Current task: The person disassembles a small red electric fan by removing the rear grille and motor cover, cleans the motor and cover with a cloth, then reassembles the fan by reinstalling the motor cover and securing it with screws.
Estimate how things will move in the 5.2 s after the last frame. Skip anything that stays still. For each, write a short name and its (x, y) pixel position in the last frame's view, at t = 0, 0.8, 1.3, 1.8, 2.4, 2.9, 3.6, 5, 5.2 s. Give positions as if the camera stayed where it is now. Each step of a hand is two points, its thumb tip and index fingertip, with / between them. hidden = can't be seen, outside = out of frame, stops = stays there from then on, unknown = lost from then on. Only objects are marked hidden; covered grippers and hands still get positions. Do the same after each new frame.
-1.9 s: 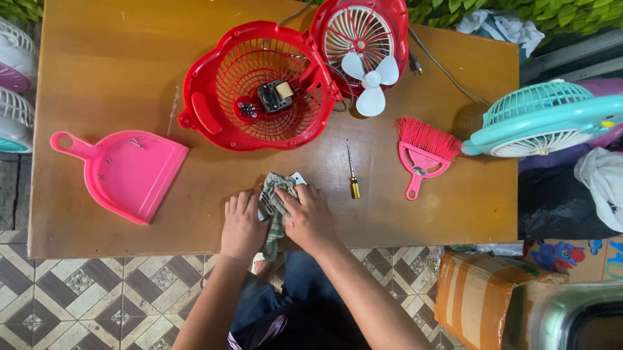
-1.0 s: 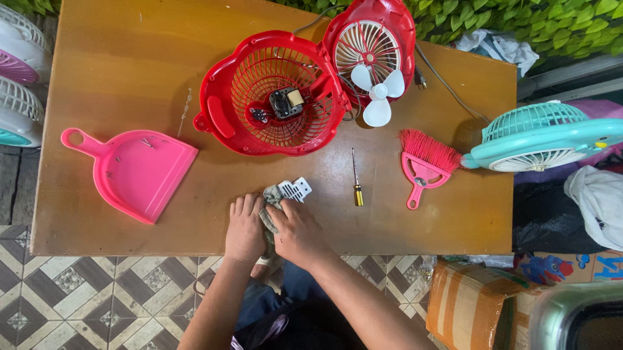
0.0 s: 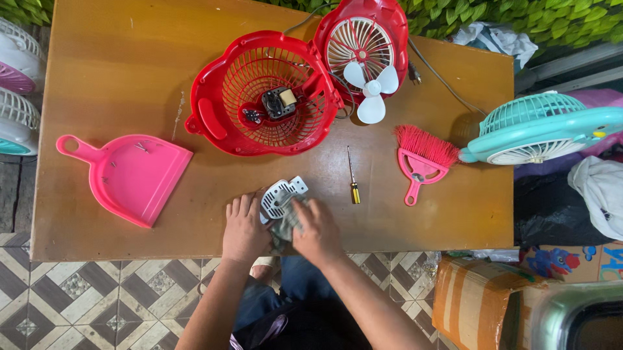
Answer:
white slotted plastic motor cover: (278, 199) (264, 204) (259, 210) (262, 208) (261, 212) (263, 213) (264, 212) (260, 212) (261, 204)
grey-green checked cloth: (286, 218) (278, 252) (289, 211) (282, 203) (284, 209) (284, 208) (290, 205) (289, 234) (291, 229)
left hand: (269, 224)/(262, 189) (278, 222)/(248, 190) (260, 233)/(244, 196) (267, 231)/(242, 194) (266, 232)/(243, 200) (268, 231)/(244, 201) (269, 231)/(246, 200) (252, 218)/(245, 209) (242, 193)/(246, 211)
right hand: (298, 227)/(296, 200) (282, 256)/(279, 234) (297, 222)/(296, 201) (297, 212)/(289, 186) (298, 216)/(285, 193) (297, 216)/(283, 194) (302, 212)/(293, 188) (306, 236)/(299, 213) (302, 235)/(297, 211)

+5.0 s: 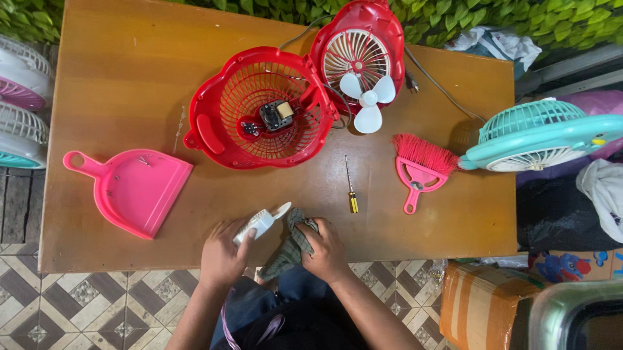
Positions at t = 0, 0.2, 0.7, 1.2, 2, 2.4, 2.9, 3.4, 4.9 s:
white slotted plastic motor cover: (260, 224) (261, 215) (266, 209) (265, 219) (266, 219) (263, 220) (265, 221) (265, 219) (268, 213)
grey-green checked cloth: (289, 245) (291, 240) (289, 242) (288, 218) (289, 230) (285, 235) (294, 221) (272, 228) (251, 242)
left hand: (252, 230)/(245, 220) (242, 205)/(246, 222) (269, 239)/(242, 195) (265, 240)/(249, 203) (264, 242)/(249, 205) (261, 242)/(246, 205) (264, 241)/(248, 207) (262, 245)/(248, 207) (246, 241)/(248, 208)
right hand: (306, 247)/(298, 223) (302, 246)/(297, 222) (302, 244)/(296, 221) (303, 227)/(293, 203) (304, 236)/(296, 209) (300, 241)/(295, 213) (302, 227)/(301, 203) (287, 247)/(274, 219) (264, 252)/(250, 235)

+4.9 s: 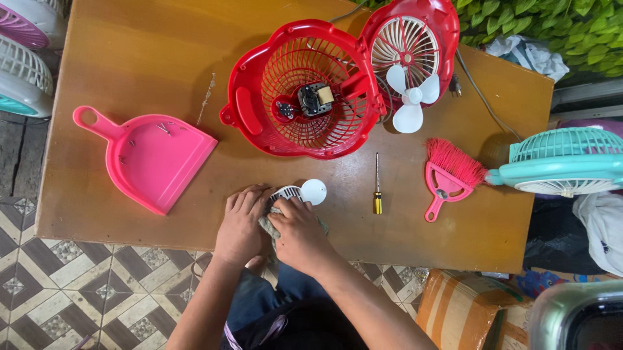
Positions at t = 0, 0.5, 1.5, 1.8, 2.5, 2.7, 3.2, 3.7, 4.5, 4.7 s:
white slotted plastic motor cover: (291, 197) (288, 198) (286, 201) (303, 194) (286, 200) (284, 201) (339, 226) (407, 149) (391, 150) (391, 150)
grey-green checked cloth: (271, 224) (274, 216) (284, 215) (276, 206) (282, 226) (334, 250) (354, 256) (404, 190) (358, 160) (258, 147)
red fan rear grille housing with motor: (303, 90) (303, 90) (303, 90) (303, 90) (303, 90) (303, 90) (303, 90) (318, 75) (298, 140) (293, 142)
left hand: (264, 222)/(272, 189) (263, 225)/(269, 188) (279, 227)/(271, 189) (269, 221)/(271, 189) (262, 224)/(269, 188) (280, 221)/(267, 185) (335, 251)/(334, 208) (301, 132)/(308, 144) (250, 179)/(251, 179) (241, 177)/(244, 180)
right hand: (282, 236)/(270, 217) (282, 237)/(278, 218) (291, 222)/(296, 212) (277, 224)/(283, 209) (292, 242)/(291, 229) (345, 242)/(345, 237) (363, 223)/(360, 218) (433, 163)/(423, 162) (377, 145)/(376, 130) (267, 148)/(270, 123)

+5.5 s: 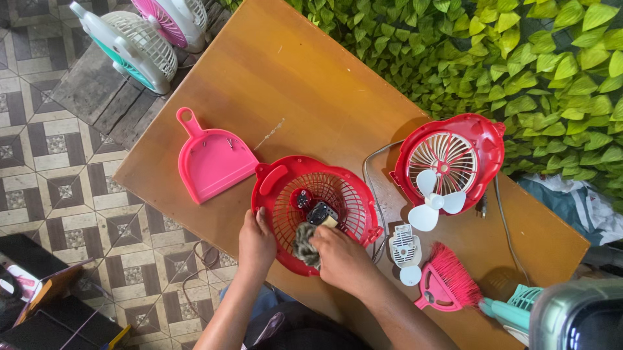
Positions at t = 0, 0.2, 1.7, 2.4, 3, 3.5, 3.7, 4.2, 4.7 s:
grey-green checked cloth: (307, 243) (286, 206) (365, 194) (380, 208) (333, 245) (298, 235) (307, 205) (283, 220) (307, 245)
red fan rear grille housing with motor: (315, 214) (318, 212) (318, 215) (320, 216) (328, 218) (327, 220) (329, 217) (325, 221) (329, 217)
left hand: (260, 209)/(261, 214) (263, 208)/(264, 214) (279, 211)/(265, 207) (282, 212)/(268, 207) (289, 216)/(275, 209) (272, 209)/(278, 205) (273, 210)/(279, 202) (265, 207)/(277, 203) (261, 211)/(273, 204)
right hand: (325, 254)/(313, 243) (292, 220)/(293, 199) (331, 202)/(329, 185) (349, 221)/(351, 210) (340, 262)/(341, 253) (296, 265)/(297, 244) (312, 220)/(319, 197) (282, 246)/(283, 235) (310, 263)/(308, 242)

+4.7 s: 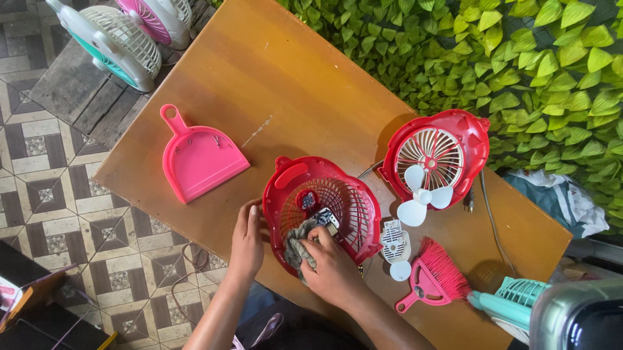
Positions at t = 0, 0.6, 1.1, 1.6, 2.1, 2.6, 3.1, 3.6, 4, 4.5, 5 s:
grey-green checked cloth: (300, 244) (304, 261) (383, 262) (389, 240) (353, 182) (317, 200) (329, 181) (351, 211) (357, 215) (350, 249) (296, 230)
left hand: (253, 211)/(265, 205) (266, 228)/(267, 229) (290, 242)/(269, 224) (291, 250)/(289, 241) (290, 249)/(288, 239) (295, 251)/(291, 244) (292, 250)/(291, 241) (290, 251)/(289, 241) (290, 250)/(288, 239) (292, 249)/(289, 239) (277, 247)/(283, 235)
right hand: (303, 262)/(301, 241) (305, 297)/(306, 292) (388, 279)/(386, 257) (392, 247)/(399, 227) (331, 189)/(334, 175) (280, 212)/(283, 201) (327, 203)/(323, 184) (359, 233)/(366, 206) (364, 236)/(371, 230) (349, 267)/(363, 267) (298, 242)/(306, 222)

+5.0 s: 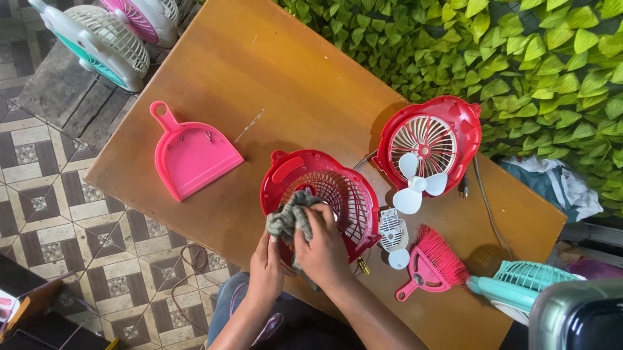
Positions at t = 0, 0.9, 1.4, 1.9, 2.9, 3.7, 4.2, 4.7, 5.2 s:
grey-green checked cloth: (292, 217) (388, 266) (396, 267) (394, 261) (389, 279) (398, 270) (405, 283) (407, 291) (407, 291)
red fan rear grille housing with motor: (319, 211) (303, 197) (301, 194) (306, 196) (295, 193) (301, 192) (296, 194) stops
left hand: (275, 238)/(280, 226) (264, 226)/(265, 211) (265, 221)/(273, 212) (264, 224)/(272, 213) (258, 227)/(265, 220) (262, 221)/(266, 211) (266, 233)/(269, 228) (242, 212)/(249, 202) (255, 211)/(255, 199)
right hand: (295, 230)/(303, 210) (399, 272)/(398, 258) (389, 287)/(407, 277) (382, 281)/(407, 274) outside (378, 286)/(394, 276) (391, 298)/(400, 289) (356, 275)/(366, 265) (362, 279)/(371, 275)

